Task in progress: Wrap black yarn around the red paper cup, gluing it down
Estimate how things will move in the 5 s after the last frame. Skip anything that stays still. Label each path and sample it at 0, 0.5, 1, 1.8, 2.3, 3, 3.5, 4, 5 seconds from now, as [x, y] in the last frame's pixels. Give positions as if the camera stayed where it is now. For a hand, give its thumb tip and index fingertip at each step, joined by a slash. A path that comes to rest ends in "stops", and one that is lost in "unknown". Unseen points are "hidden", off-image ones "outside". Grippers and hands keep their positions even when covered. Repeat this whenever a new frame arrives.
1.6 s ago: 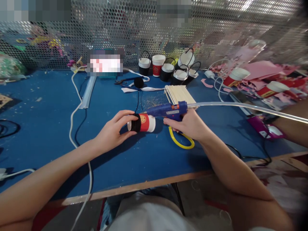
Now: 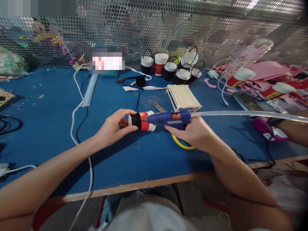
red paper cup: [142, 122] [143, 122] [142, 121] [145, 126] [147, 127] [144, 124] [143, 123] stops
left hand: [136, 128]/[136, 115] [137, 129]/[137, 115] [137, 129]/[137, 115] [139, 135]/[141, 121] [138, 135]/[142, 125] [138, 133]/[139, 118] [138, 131]/[137, 116] stops
right hand: [167, 127]/[171, 127] [169, 127]/[169, 126] [169, 127]/[169, 127] [168, 124]/[173, 127] [168, 124]/[173, 127] [171, 125]/[169, 126] [170, 128]/[170, 127] [169, 128]/[169, 129] [169, 128]/[174, 132]

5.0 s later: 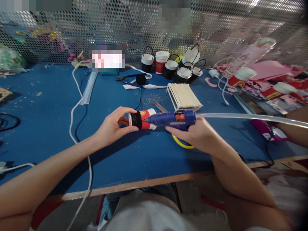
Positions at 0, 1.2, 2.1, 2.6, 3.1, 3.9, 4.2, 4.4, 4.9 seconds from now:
blue hot glue gun: [175, 119] [177, 116] [176, 115] [176, 117] [176, 119] [176, 116] [175, 115] [174, 114] [181, 104]
left hand: [137, 129]/[136, 113] [139, 133]/[140, 120] [138, 133]/[140, 118] [138, 130]/[136, 114] [137, 128]/[135, 114] [138, 134]/[140, 118] stops
right hand: [169, 127]/[175, 131] [171, 124]/[171, 127] [170, 124]/[171, 127] [169, 126]/[170, 127] [169, 127]/[172, 128] [170, 124]/[173, 127] [169, 123]/[171, 124] [167, 123]/[170, 123] [173, 116]/[174, 115]

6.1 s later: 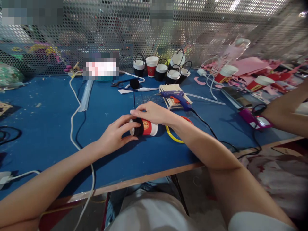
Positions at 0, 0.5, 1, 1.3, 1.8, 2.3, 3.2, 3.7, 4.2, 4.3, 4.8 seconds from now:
blue hot glue gun: [177, 98] [177, 98] [177, 98] [177, 98] [177, 98] [177, 98] [177, 98] [177, 98] [175, 95] [175, 95] [169, 90]
black yarn strand: [135, 103] [147, 105] [144, 106] [142, 106] [140, 106] [139, 106] [137, 105] [136, 102] stops
left hand: [136, 136]/[140, 126] [137, 135]/[136, 118] [139, 138]/[138, 122] [140, 140]/[140, 123] [139, 139]/[140, 124] [138, 136]/[137, 122] [140, 141]/[144, 123] [137, 138]/[140, 122] [136, 136]/[137, 120] stops
right hand: [132, 113]/[137, 120] [143, 102]/[147, 107] [141, 103]/[146, 108] [139, 105]/[144, 110] [138, 112]/[142, 116] [138, 114]/[142, 118] [135, 114]/[139, 118] [177, 87]/[177, 92] [177, 103]/[181, 100] [177, 103]/[182, 98] [173, 102]/[171, 97]

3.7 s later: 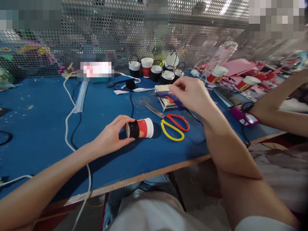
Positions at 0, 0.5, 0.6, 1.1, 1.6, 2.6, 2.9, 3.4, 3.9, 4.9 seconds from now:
red paper cup: [140, 129] [138, 127] [138, 126] [137, 126] [135, 124] stops
blue hot glue gun: [170, 96] [170, 95] [170, 95] [163, 90] [154, 101] [159, 114] [158, 118] [158, 116] stops
left hand: [134, 138]/[136, 122] [132, 135]/[133, 120] [132, 135]/[133, 119] [130, 134]/[132, 120] [129, 132]/[131, 119] [129, 130]/[130, 116] [129, 129]/[129, 116] [130, 130]/[131, 116] [129, 130]/[131, 117] [129, 130]/[132, 120]
right hand: [170, 88]/[171, 92] [172, 103]/[176, 100] [172, 103]/[176, 97] [168, 102]/[166, 97] [155, 111]/[157, 101] [154, 122]/[160, 120] [153, 126]/[159, 124] [153, 125]/[161, 125] [154, 125]/[161, 125] [156, 122]/[158, 123]

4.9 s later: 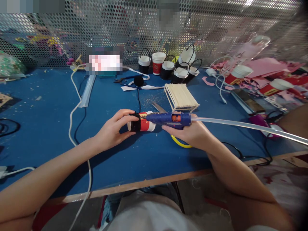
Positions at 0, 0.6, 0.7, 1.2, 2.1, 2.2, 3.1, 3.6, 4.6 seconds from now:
left hand: [134, 131]/[138, 120] [134, 132]/[139, 123] [134, 132]/[140, 124] [137, 134]/[139, 119] [136, 131]/[135, 115] [136, 131]/[134, 115] [136, 133]/[138, 119] [135, 133]/[139, 122] [135, 133]/[137, 117]

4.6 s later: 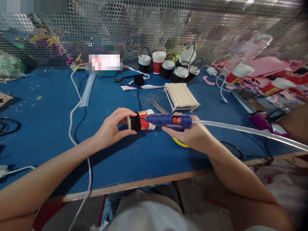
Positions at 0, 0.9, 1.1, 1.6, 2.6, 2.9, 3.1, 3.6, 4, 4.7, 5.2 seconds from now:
red paper cup: [141, 121] [142, 122] [142, 122] [145, 125] [141, 120] [144, 124] [146, 126] [148, 133] [148, 132] [150, 135] [149, 131]
blue hot glue gun: [171, 121] [172, 121] [172, 120] [171, 119] [184, 89] [181, 92] [176, 91] [188, 96] stops
black yarn strand: [139, 99] [139, 99] [139, 99] [139, 99] [139, 99] [139, 99] [139, 99] [142, 103] [157, 105] [150, 105] [148, 103]
left hand: [135, 132]/[137, 116] [137, 133]/[138, 117] [137, 134]/[139, 119] [135, 134]/[141, 125] [135, 130]/[135, 114] [136, 133]/[138, 119] [136, 135]/[141, 125] [136, 139]/[146, 135] [140, 141]/[142, 120] [140, 144]/[145, 125] [139, 142]/[144, 126]
right hand: [163, 129]/[168, 126] [164, 128]/[168, 126] [165, 127]/[166, 125] [164, 124]/[165, 124] [182, 95]/[189, 98] [182, 96]/[188, 99] [178, 93]/[180, 94] [143, 118]/[142, 120] [154, 107]/[156, 111] [147, 108]/[153, 113] [145, 112]/[151, 117]

